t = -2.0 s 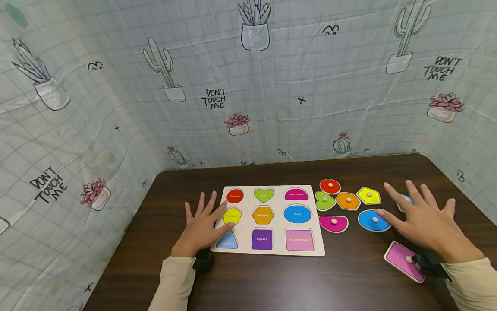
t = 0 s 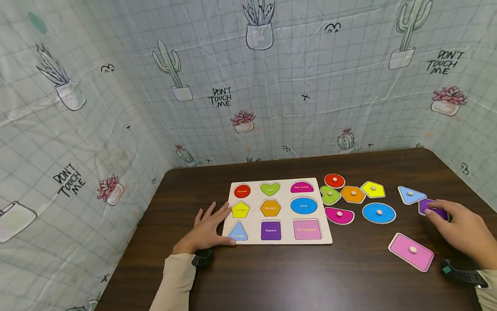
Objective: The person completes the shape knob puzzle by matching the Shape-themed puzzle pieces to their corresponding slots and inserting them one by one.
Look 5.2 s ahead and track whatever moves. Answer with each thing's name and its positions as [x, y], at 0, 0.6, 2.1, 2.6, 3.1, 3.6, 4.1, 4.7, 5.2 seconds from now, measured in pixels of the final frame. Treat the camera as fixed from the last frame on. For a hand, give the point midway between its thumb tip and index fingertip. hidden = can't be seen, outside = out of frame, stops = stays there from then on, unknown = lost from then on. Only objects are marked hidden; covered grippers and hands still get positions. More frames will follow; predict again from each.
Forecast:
light blue triangle puzzle piece: [411, 194] [411, 194] [413, 195] [416, 197] [415, 191] [416, 186] [412, 183] [403, 185] [395, 187]
right hand: [423, 207] [418, 201] [411, 193] [416, 194] [418, 189] [419, 183] [410, 181] [400, 182] [394, 184]

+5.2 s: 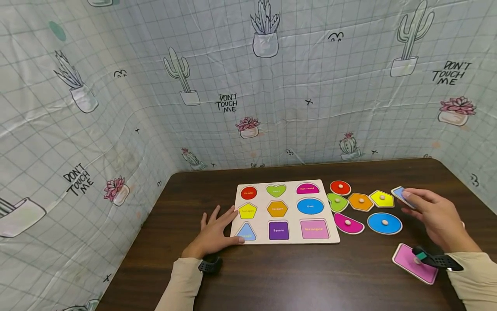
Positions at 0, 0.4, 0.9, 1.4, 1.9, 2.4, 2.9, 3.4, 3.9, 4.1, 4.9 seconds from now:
light blue triangle puzzle piece: [402, 195] [388, 193] [368, 188] [349, 185] [334, 186] [312, 191] [295, 195] [285, 200] [274, 202] [271, 204] [252, 220]
right hand: [401, 192] [386, 190] [366, 185] [349, 182] [334, 183] [311, 186] [294, 190] [286, 196] [276, 199] [272, 201] [254, 218]

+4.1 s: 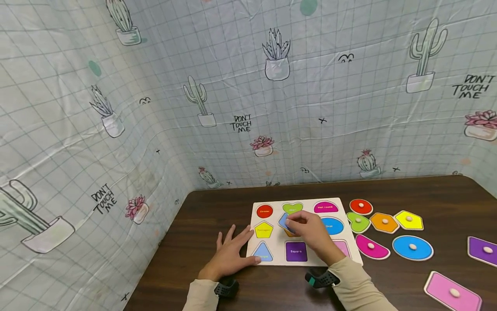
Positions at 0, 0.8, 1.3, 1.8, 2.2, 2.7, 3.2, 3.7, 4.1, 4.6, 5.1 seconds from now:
light blue triangle puzzle piece: [286, 222] [267, 239] [265, 244] [262, 249] [262, 250] [261, 251] [260, 252] [261, 252] [261, 251] stops
right hand: [287, 219] [269, 236] [268, 241] [265, 246] [264, 247] [263, 247] [262, 248] [264, 248] [263, 247] [270, 243] [290, 236]

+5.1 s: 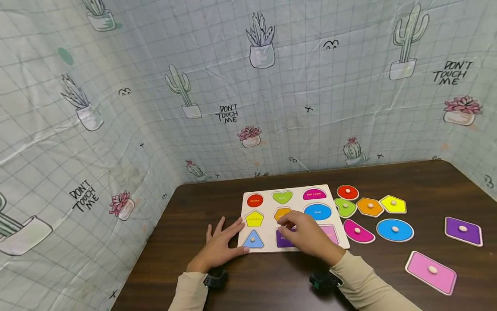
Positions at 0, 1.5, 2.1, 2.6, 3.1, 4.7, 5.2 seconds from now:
right hand: [279, 226] [336, 212] [365, 209] [401, 207] [437, 209] [471, 216] [462, 219]

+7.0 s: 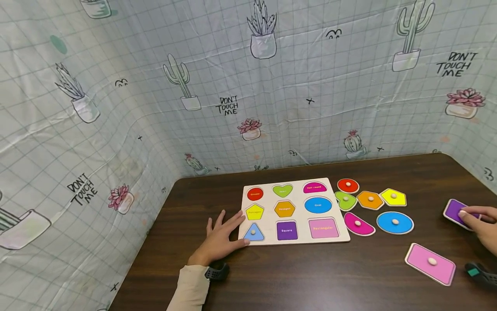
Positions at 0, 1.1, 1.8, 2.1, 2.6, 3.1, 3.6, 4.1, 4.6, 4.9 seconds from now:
purple square puzzle piece: [461, 214] [454, 208] [454, 208] [454, 208] [445, 200] [416, 196] [387, 191] [358, 188] [333, 196] [324, 200]
right hand: [462, 208] [455, 203] [454, 205] [454, 204] [448, 195] [417, 193] [388, 189] [359, 186] [335, 192] [324, 198]

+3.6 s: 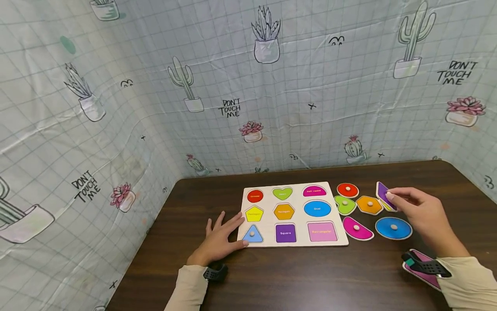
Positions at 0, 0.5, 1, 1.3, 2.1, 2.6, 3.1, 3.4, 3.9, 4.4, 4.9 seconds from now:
purple square puzzle piece: [387, 196] [358, 193] [333, 199] [323, 203] [311, 207] [304, 207] [291, 213] [290, 216] [288, 221] [286, 226] [285, 229]
right hand: [388, 194] [359, 190] [334, 196] [323, 201] [311, 205] [303, 205] [291, 212] [290, 214] [288, 218] [286, 224] [285, 227]

